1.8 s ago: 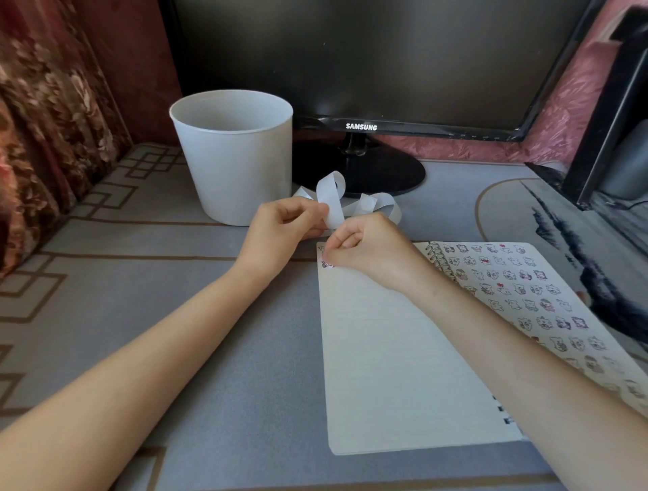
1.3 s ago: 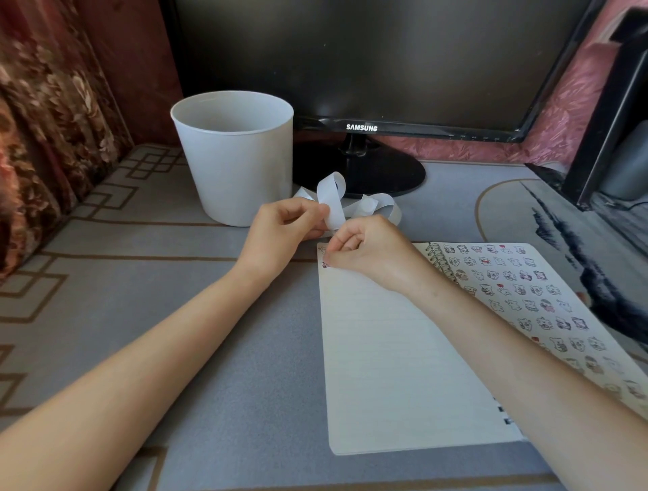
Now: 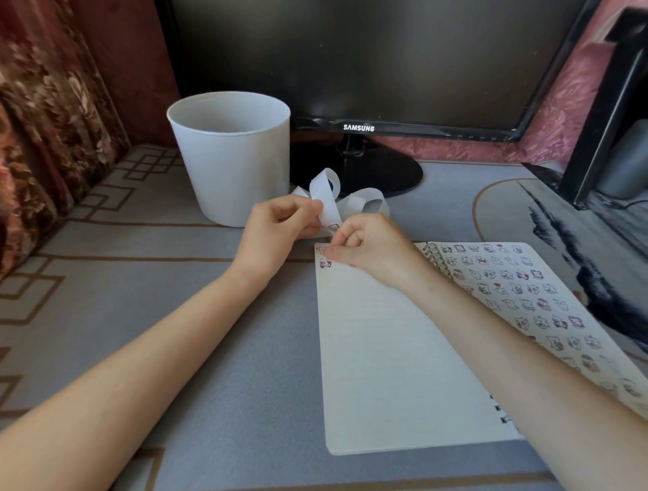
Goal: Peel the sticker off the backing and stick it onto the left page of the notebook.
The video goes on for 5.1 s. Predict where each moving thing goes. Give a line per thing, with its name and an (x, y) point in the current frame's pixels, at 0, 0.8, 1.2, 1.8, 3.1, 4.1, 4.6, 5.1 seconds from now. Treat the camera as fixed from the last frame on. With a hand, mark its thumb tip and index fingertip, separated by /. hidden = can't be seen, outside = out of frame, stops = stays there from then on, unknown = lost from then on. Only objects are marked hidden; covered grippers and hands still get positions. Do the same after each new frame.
white sticker backing strip: (327, 202) (327, 198) (334, 192) (329, 192) (333, 200) stops
round cartoon sticker: (333, 227) (333, 217) (340, 208) (340, 208) (343, 261) stops
left hand: (316, 205)/(320, 220) (314, 194)/(326, 202) (330, 205)/(338, 210) (334, 210)/(340, 212) (322, 204)/(333, 215) stops
right hand: (318, 249)/(333, 250) (336, 215)/(341, 205) (345, 203)/(344, 195) (341, 210)/(343, 206) (339, 254)/(341, 257) stops

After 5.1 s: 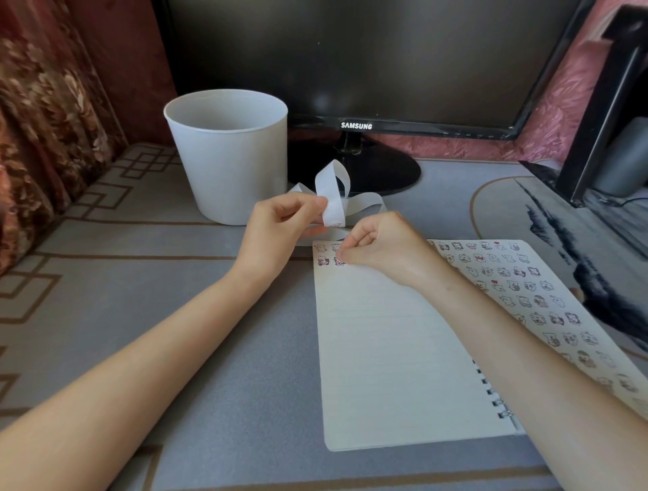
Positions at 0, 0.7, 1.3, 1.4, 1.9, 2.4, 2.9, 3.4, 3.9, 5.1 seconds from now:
round cartoon sticker: hidden hidden hidden hidden (334, 219) (343, 208) (342, 209) (338, 217) (355, 242) (356, 257)
left hand: (322, 202)/(334, 214) (321, 201)/(332, 213) (320, 200)/(332, 213) (321, 200)/(333, 212) (317, 197)/(330, 211) (318, 188)/(335, 204) (332, 204)/(341, 211) (328, 206)/(336, 214) (320, 204)/(326, 212) (322, 205)/(329, 215)
right hand: (334, 255)/(341, 255) (320, 243)/(345, 239) (329, 256)/(348, 239) (336, 253)/(350, 239) (340, 242)/(350, 236) (343, 204)/(352, 194) (346, 206)/(344, 203) (338, 220)/(340, 216) (353, 240)/(356, 241) (351, 252)/(356, 254)

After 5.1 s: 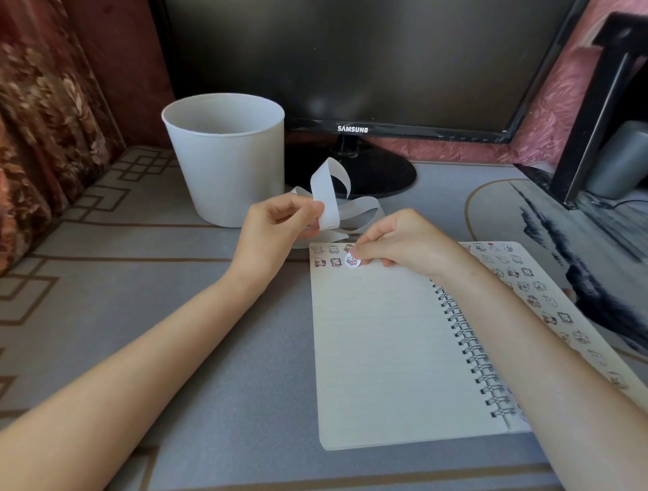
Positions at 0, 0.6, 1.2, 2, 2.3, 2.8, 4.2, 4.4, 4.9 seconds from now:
right hand: (348, 254)/(352, 256) (348, 255)/(351, 257) (347, 256)/(352, 257) (350, 252)/(363, 238) (341, 252)/(361, 241) (348, 258)/(360, 243) (344, 209)/(345, 201) (343, 210)/(342, 205) (337, 220)/(341, 217)

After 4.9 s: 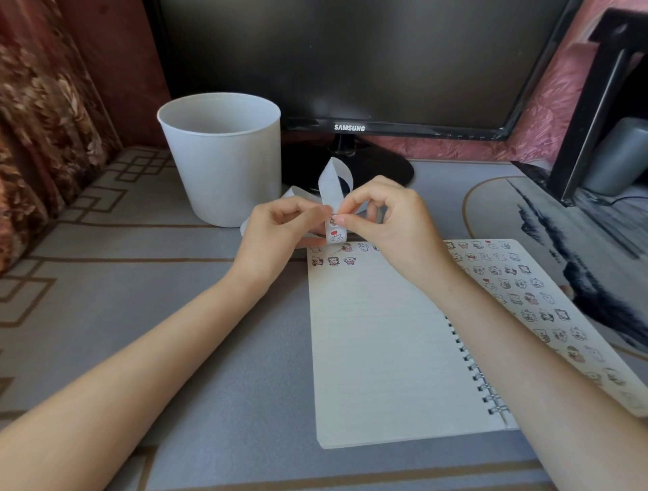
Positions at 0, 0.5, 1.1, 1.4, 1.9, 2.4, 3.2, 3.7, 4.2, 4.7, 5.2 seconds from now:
round cartoon sticker: (335, 220) (358, 236) (367, 258) stops
round cartoon sticker with red heart: (335, 235) (332, 231) (332, 232) (332, 232) (332, 232) (333, 232) (333, 231) (332, 233) (332, 230) (333, 223) (339, 216)
left hand: (327, 209)/(332, 220) (322, 207)/(327, 219) (322, 208)/(327, 221) (323, 209)/(327, 222) (323, 208)/(326, 221) (323, 208)/(328, 221) (322, 208)/(327, 221) (322, 209)/(327, 222) (321, 205)/(327, 219) (318, 199)/(324, 212) (327, 209)/(334, 217)
right hand: (334, 219)/(338, 216) (357, 238)/(362, 234) (363, 257)/(365, 257) (364, 257)/(365, 258) (363, 256)/(364, 258) (359, 257)/(362, 255) (356, 242)/(373, 239) (358, 258)/(370, 239) (365, 243)/(374, 237) (336, 220)/(335, 210) (343, 212)/(339, 207)

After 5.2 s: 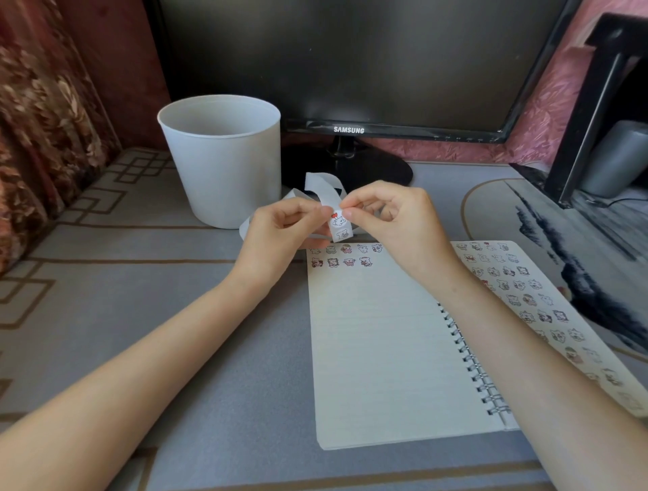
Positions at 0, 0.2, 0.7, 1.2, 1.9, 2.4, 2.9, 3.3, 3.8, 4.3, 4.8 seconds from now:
white sticker backing strip: (329, 198) (329, 199) (329, 202) (330, 210) stops
round cartoon sticker with red heart: (338, 218) (337, 218) (339, 219) (380, 229) (384, 257) stops
right hand: (343, 213)/(339, 209) (339, 217)/(338, 212) (339, 220)/(340, 218) (375, 224)/(380, 229) (378, 252)/(382, 253) (379, 253)/(382, 254) (379, 253)/(380, 255) (380, 255)/(381, 257) (377, 257)/(381, 258) (384, 243)/(390, 241) (381, 244)/(386, 243)

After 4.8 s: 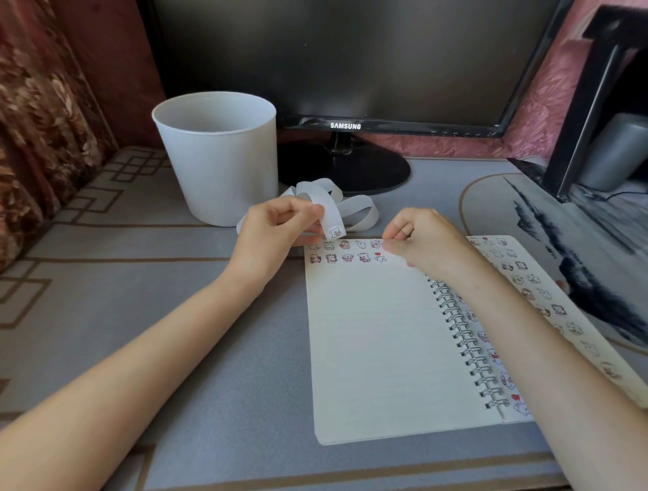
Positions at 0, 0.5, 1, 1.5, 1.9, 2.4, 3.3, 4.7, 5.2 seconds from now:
round cartoon sticker: (334, 232) (336, 232) (339, 228) (347, 224) (345, 226) (342, 232) (397, 254) stops
left hand: (317, 209)/(323, 220) (318, 210)/(321, 222) (318, 206)/(324, 217) (333, 211)/(342, 222) (336, 218)/(341, 224) (334, 219)/(341, 227) (330, 222)/(332, 233) stops
right hand: (379, 240)/(384, 239) (380, 243)/(384, 236) (363, 211)/(365, 210) (348, 220)/(352, 212) (346, 223)/(346, 216) (343, 232)/(347, 229) (390, 251)/(395, 249) (388, 253)/(395, 251) (394, 237)/(402, 234)

